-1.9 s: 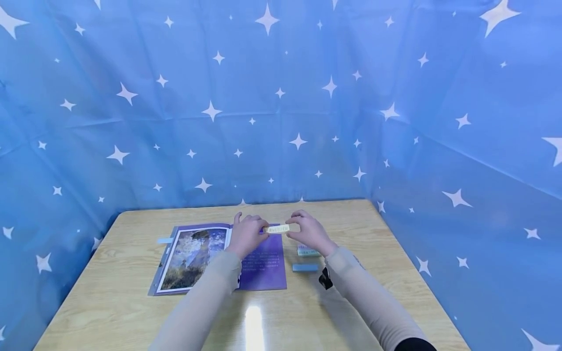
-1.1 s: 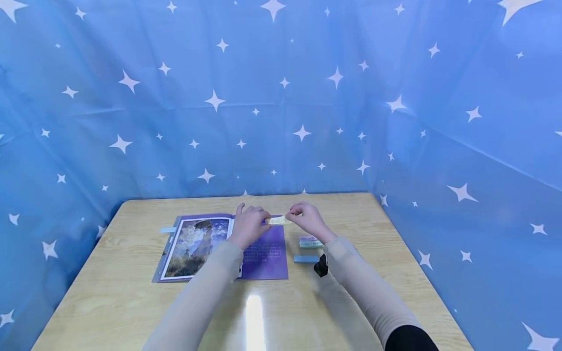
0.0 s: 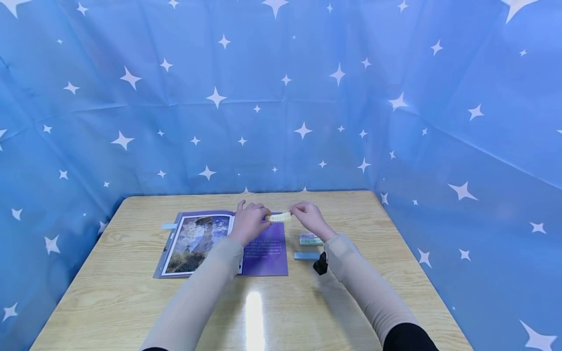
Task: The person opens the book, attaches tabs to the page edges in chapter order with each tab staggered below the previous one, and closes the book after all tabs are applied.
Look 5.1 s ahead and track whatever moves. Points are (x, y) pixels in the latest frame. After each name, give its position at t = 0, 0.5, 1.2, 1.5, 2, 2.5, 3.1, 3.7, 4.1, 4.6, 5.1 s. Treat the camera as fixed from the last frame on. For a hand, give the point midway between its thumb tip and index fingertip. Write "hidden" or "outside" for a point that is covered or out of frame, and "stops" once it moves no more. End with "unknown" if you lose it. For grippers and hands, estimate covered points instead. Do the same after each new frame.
yellow sticky tab pad: (278, 218) (275, 217) (271, 215) (270, 216) (267, 216) (264, 218) (286, 234) (306, 254) (310, 259) (309, 267) (309, 268)
single yellow sticky tab: (280, 216) (276, 215) (273, 213) (272, 215) (270, 214) (286, 210) (295, 209) (298, 213) (298, 216) (294, 218) (293, 220)
left hand: (278, 220) (278, 218) (272, 217) (271, 219) (268, 219) (262, 223) (283, 238) (304, 257) (310, 260) (310, 271) (308, 273)
right hand: (296, 212) (293, 213) (286, 210) (286, 212) (287, 212) (304, 207) (313, 208) (316, 212) (316, 214) (311, 216) (310, 218)

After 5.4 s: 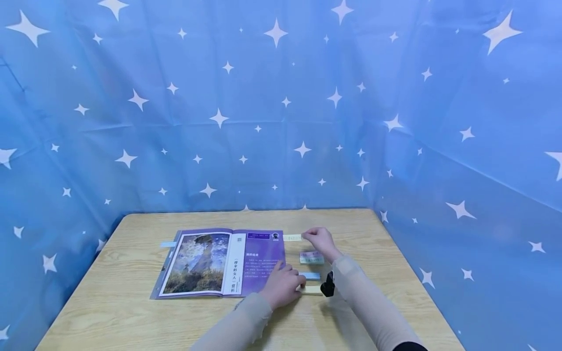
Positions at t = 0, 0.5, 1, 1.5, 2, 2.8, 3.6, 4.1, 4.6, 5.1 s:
single yellow sticky tab: (293, 237) (291, 242) (290, 247) stops
left hand: (309, 292) (308, 282) (288, 255) (289, 258) (289, 261) (289, 260) (288, 259) (289, 258) stops
right hand: (310, 236) (307, 241) (305, 246) (303, 248) (304, 249) (305, 246) (283, 307) (281, 311) stops

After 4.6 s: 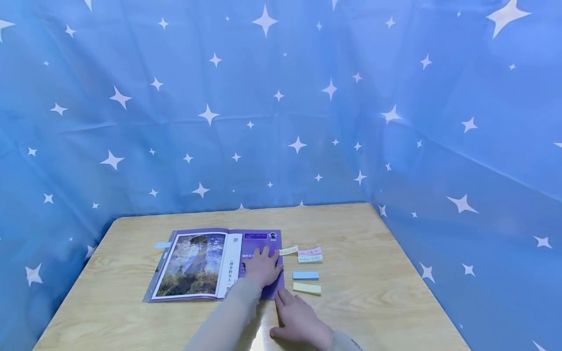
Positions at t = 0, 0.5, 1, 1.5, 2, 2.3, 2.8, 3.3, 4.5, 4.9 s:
single yellow sticky tab: (288, 251) (288, 251) (285, 249) (285, 249) (285, 249) (285, 249) (285, 249) (285, 249) (284, 247) (273, 238)
left hand: (288, 258) (290, 259) (290, 261) (272, 285) (266, 285) (266, 280) (266, 289) (267, 278) (270, 281) (260, 264)
right hand: (279, 315) (279, 314) (280, 313) (281, 309) (293, 293) (295, 293) (295, 304) (284, 316) (273, 310) (279, 307)

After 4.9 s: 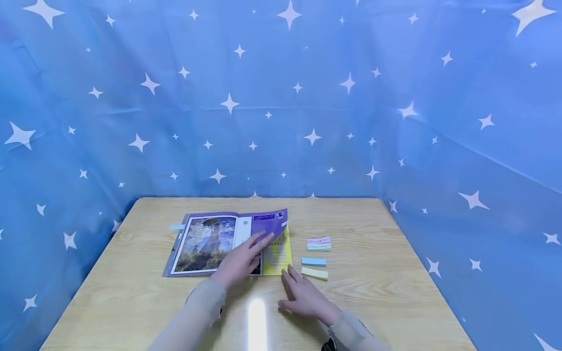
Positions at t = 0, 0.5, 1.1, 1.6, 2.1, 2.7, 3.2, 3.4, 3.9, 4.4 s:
single yellow sticky tab: (284, 223) (243, 192) (185, 228) (181, 235) stops
left hand: (271, 247) (252, 236) (245, 250) (242, 251) (240, 253) (242, 255) (236, 249) stops
right hand: (287, 288) (287, 292) (287, 294) (289, 297) (283, 294) (270, 292) (271, 295) (268, 290) (239, 273) (240, 273)

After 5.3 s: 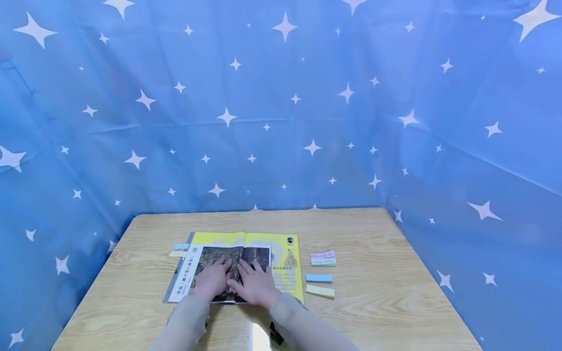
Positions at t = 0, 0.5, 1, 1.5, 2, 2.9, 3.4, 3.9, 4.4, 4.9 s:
right hand: (239, 273) (239, 266) (241, 258) (242, 256) (242, 250) (244, 247) (246, 255) (248, 276) (245, 289) (244, 296)

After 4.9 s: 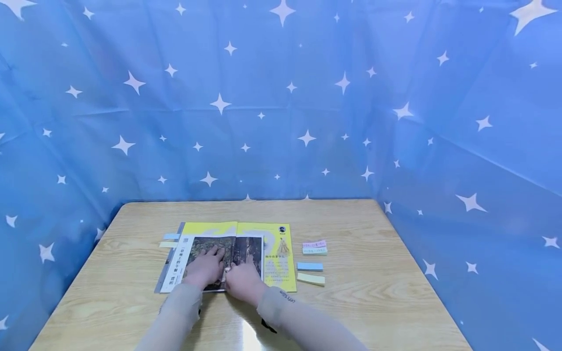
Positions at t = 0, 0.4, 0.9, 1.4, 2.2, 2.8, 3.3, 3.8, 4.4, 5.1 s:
pink sticky tab pad: (314, 245) (314, 245) (314, 245) (314, 245) (314, 245) (313, 246) (314, 245) (314, 242) (315, 241) (310, 233)
left hand: (229, 257) (231, 257) (230, 258) (230, 258) (230, 259) (230, 258) (230, 257) (232, 255) (238, 248) (247, 245)
right hand: (237, 285) (237, 285) (254, 267) (312, 250) (328, 249) (327, 249) (327, 246) (326, 245) (326, 244) (323, 236)

